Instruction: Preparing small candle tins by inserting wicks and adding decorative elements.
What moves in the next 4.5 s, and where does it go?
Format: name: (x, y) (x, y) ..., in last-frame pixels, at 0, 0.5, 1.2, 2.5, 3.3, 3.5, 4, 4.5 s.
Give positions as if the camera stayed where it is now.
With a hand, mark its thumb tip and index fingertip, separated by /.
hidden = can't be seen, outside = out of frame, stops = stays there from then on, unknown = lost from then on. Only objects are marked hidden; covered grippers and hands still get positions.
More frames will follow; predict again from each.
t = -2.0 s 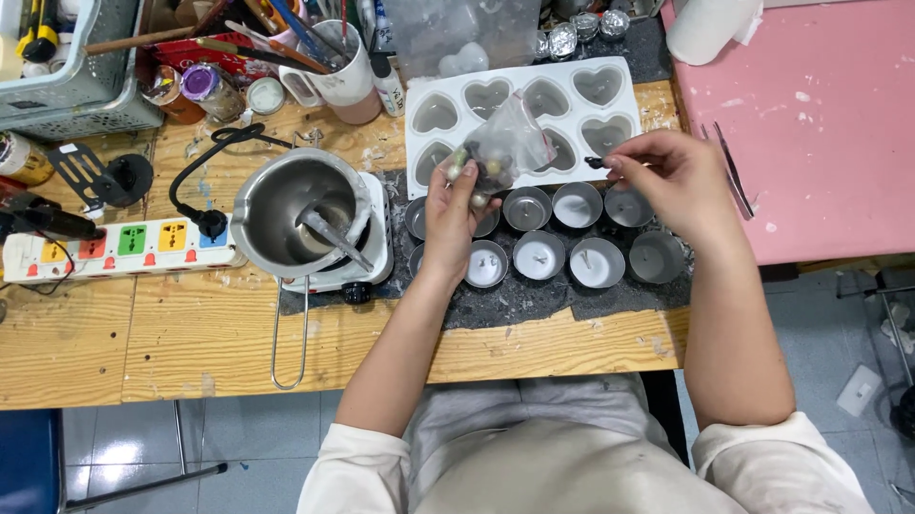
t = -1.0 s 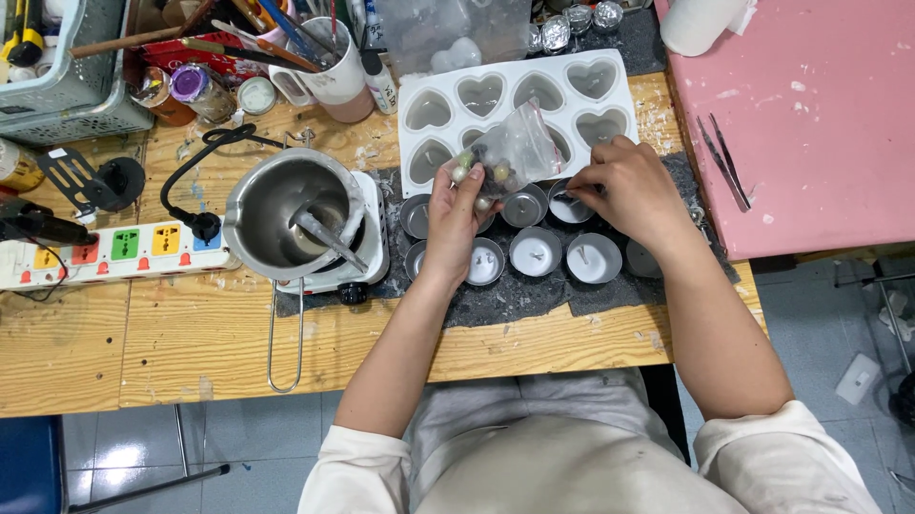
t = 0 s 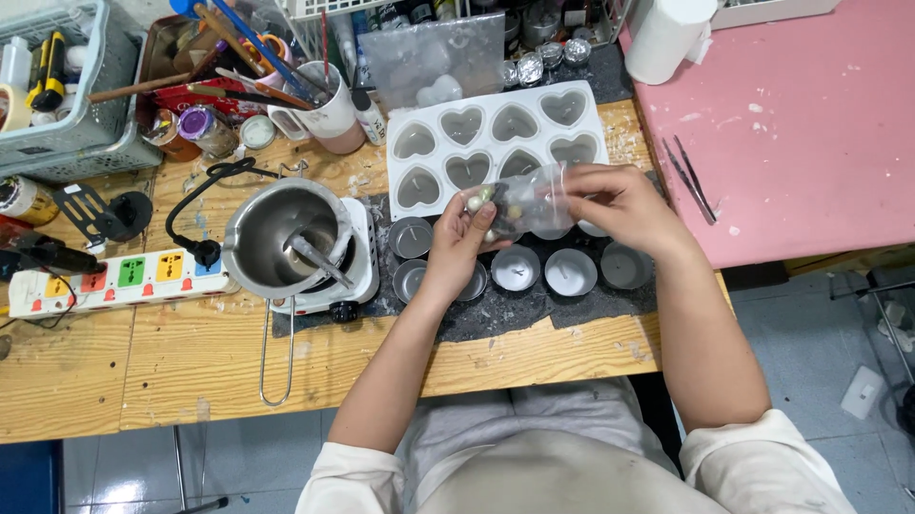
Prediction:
small clear plastic bag: (529, 203) (596, 138) (661, 115) (665, 95) (662, 90) (665, 89) (673, 75) (714, 64)
left hand: (488, 208)/(493, 189) (545, 134)/(546, 116) (648, 113)/(606, 84) (659, 149)/(647, 74) (654, 148)/(638, 92) (655, 152)/(641, 94) (654, 155)/(631, 85) (638, 122)/(628, 82)
right hand: (567, 209)/(546, 193) (641, 152)/(656, 121) (677, 104)/(687, 84) (676, 89)/(679, 65) (674, 81)/(681, 61) (676, 81)/(684, 61) (691, 70)/(698, 48) (737, 76)/(763, 57)

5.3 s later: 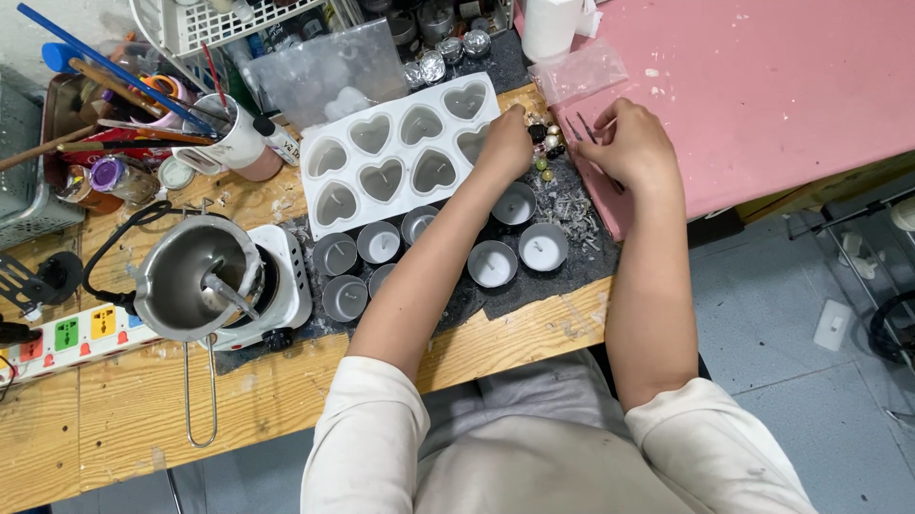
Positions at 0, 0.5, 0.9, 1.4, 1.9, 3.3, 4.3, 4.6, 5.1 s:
metal tweezers: (583, 134) (580, 132) (573, 112) (587, 115) (580, 104) (584, 164) (556, 224) (557, 225) (556, 232)
black bow decoration: hidden hidden (558, 163) (558, 163) hidden (541, 162) (513, 231) stops
left hand: (519, 130)/(522, 116) (526, 120)/(524, 104) (514, 115)/(528, 99) (481, 210)/(478, 187) (523, 146)/(515, 142) (493, 256)/(487, 216) (511, 259)/(505, 208) stops
right hand: (576, 153)/(605, 130) (592, 154)/(601, 138) (572, 126)/(582, 109) (568, 120)/(573, 108) (567, 103)/(572, 110) (567, 164)/(578, 155) (539, 231)/(551, 211) (541, 231)/(554, 212) (538, 237)/(554, 219)

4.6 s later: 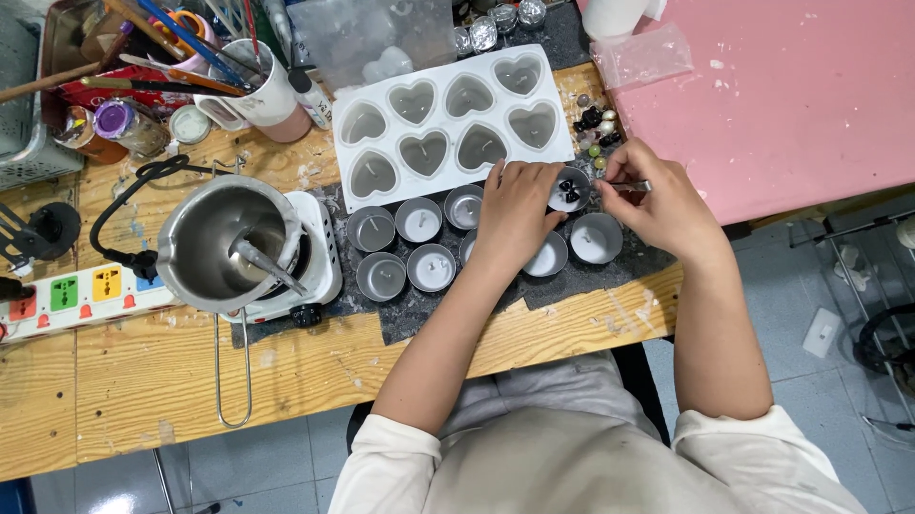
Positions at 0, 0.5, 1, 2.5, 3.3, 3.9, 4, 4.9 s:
metal tweezers: (615, 187) (614, 193) (616, 198) (639, 109) (608, 243) (597, 241) (598, 241) (615, 118)
black flower decoration: (590, 117) (590, 117) (590, 117) (596, 110) (553, 243) stops
left hand: (559, 220)/(558, 166) (559, 219)/(558, 166) (560, 220)/(558, 165) (545, 288)/(549, 210) stops
right hand: (597, 192)/(613, 173) (594, 198)/(615, 180) (597, 202)/(615, 187) (626, 104)/(642, 108) (596, 247)/(611, 234) (579, 245)/(599, 230) (582, 245)/(599, 229) (604, 127)/(625, 112)

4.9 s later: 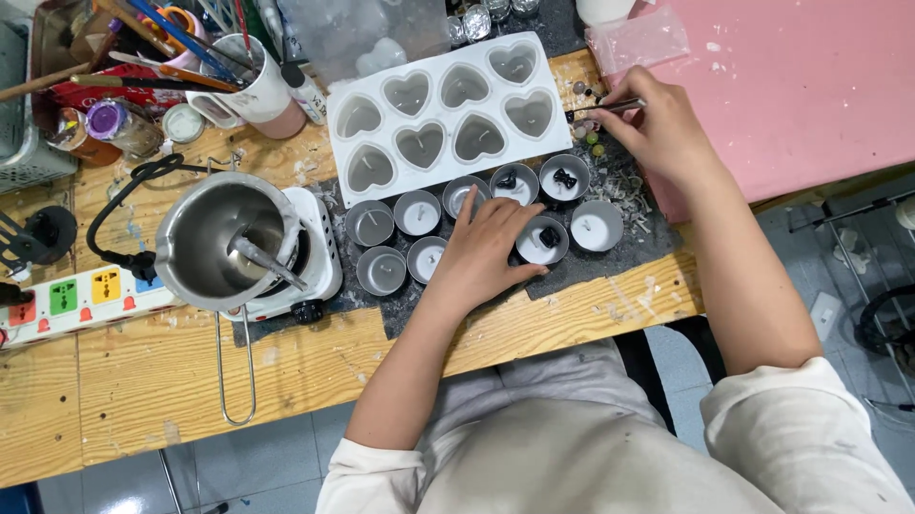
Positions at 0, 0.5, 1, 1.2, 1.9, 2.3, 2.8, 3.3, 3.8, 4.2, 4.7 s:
metal tweezers: (606, 107) (621, 102) (661, 200) (567, 236) (509, 226) (508, 225) (517, 221) (645, 76) (608, 98) stops
small black decoration: (570, 116) (579, 111) (529, 198) (508, 234) (479, 235) stops
left hand: (543, 276)/(538, 205) (542, 279)/(539, 205) (492, 293)/(461, 226) (497, 286)/(463, 226) (497, 276)/(463, 222) (497, 276)/(464, 222) (499, 275)/(467, 221) (468, 241)/(455, 198) (473, 224)/(461, 184) stops
right hand: (595, 116)/(616, 101) (610, 101)/(628, 103) (626, 199)/(650, 193) (557, 242)/(570, 231) (501, 244)/(505, 225) (500, 243)/(504, 224) (506, 241)/(513, 222) (635, 76)/(653, 74) (595, 95)/(620, 88) stops

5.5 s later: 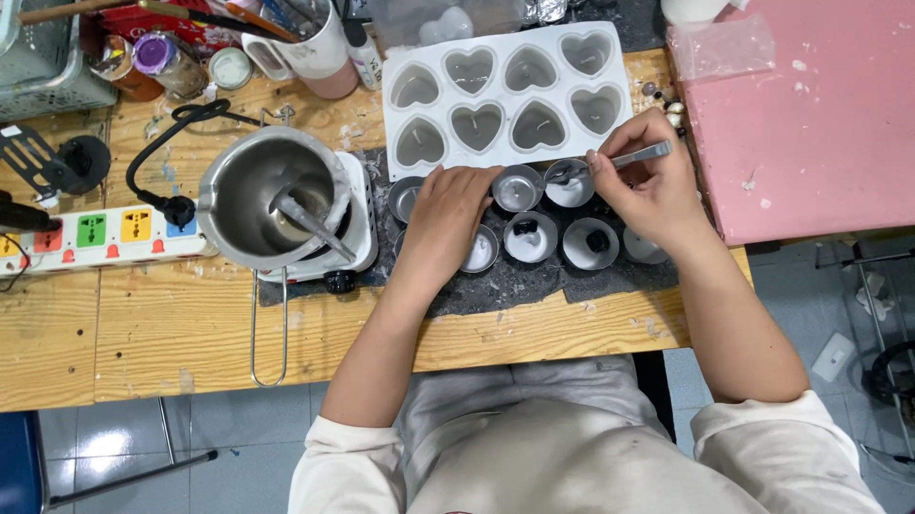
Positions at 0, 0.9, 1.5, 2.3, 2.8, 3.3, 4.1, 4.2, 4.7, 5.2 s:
metal tweezers: (615, 163) (534, 231) (530, 235) (738, 66) (691, 68) (696, 72) (532, 167) (505, 178) (490, 174) (490, 177)
small gray bead: (558, 176) (484, 240) (487, 241) hidden hidden hidden (474, 243) stops
small gray bead: hidden hidden hidden hidden hidden (655, 90) (480, 189) (464, 195) stops
left hand: (487, 201)/(497, 168) (484, 274)/(452, 223) (493, 272)/(462, 220) (550, 237)/(537, 187) (632, 160)/(630, 102) (611, 124)/(628, 72) (460, 221)/(439, 163) (466, 227)/(443, 167) stops
right hand: (591, 159)/(617, 147) (516, 240)/(527, 222) (515, 246)/(527, 231) (729, 60)/(753, 60) (681, 63)/(709, 59) (684, 64)/(711, 63) (515, 169)/(538, 159) (493, 179)/(512, 165) (478, 183)/(491, 166) (480, 184)/(494, 167)

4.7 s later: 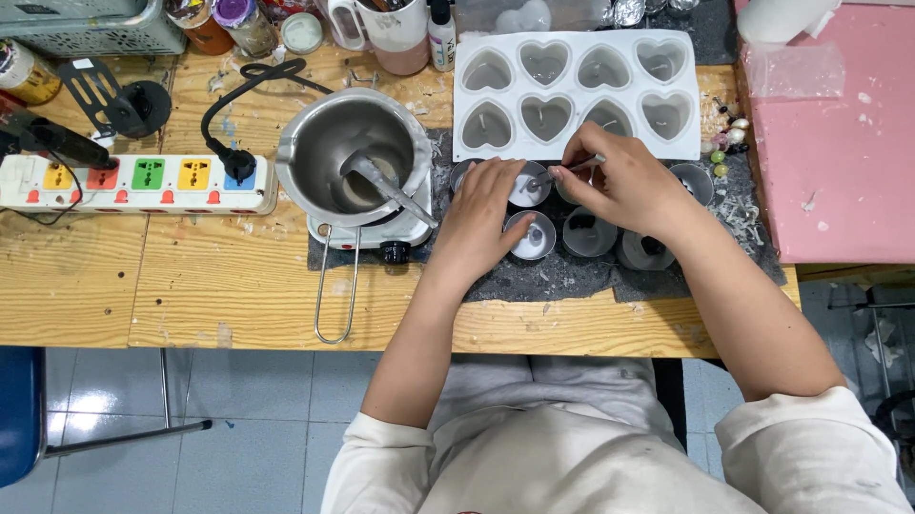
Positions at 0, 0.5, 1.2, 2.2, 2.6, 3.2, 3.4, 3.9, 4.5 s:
metal tweezers: (569, 170) (567, 173) (756, 99) (770, 113) (754, 111) (761, 111) (790, 113) (688, 209) (543, 234)
small pink bead: hidden hidden hidden hidden (715, 123) (715, 123) (727, 120) (597, 202) (492, 236)
left hand: (530, 219)/(518, 158) (534, 220)/(519, 158) (546, 214)/(539, 158) (637, 213)/(641, 171) (636, 212)/(639, 169) (620, 203)/(622, 160) (579, 209)/(574, 163) (504, 271)/(479, 239) (505, 273)/(463, 235)
right hand: (557, 177)/(571, 162) (556, 179)/(572, 163) (736, 101)/(763, 92) (752, 115)/(781, 101) (738, 108)/(769, 98) (749, 105)/(780, 101) (779, 112)/(799, 114) (666, 197)/(701, 192) (533, 234)/(547, 224)

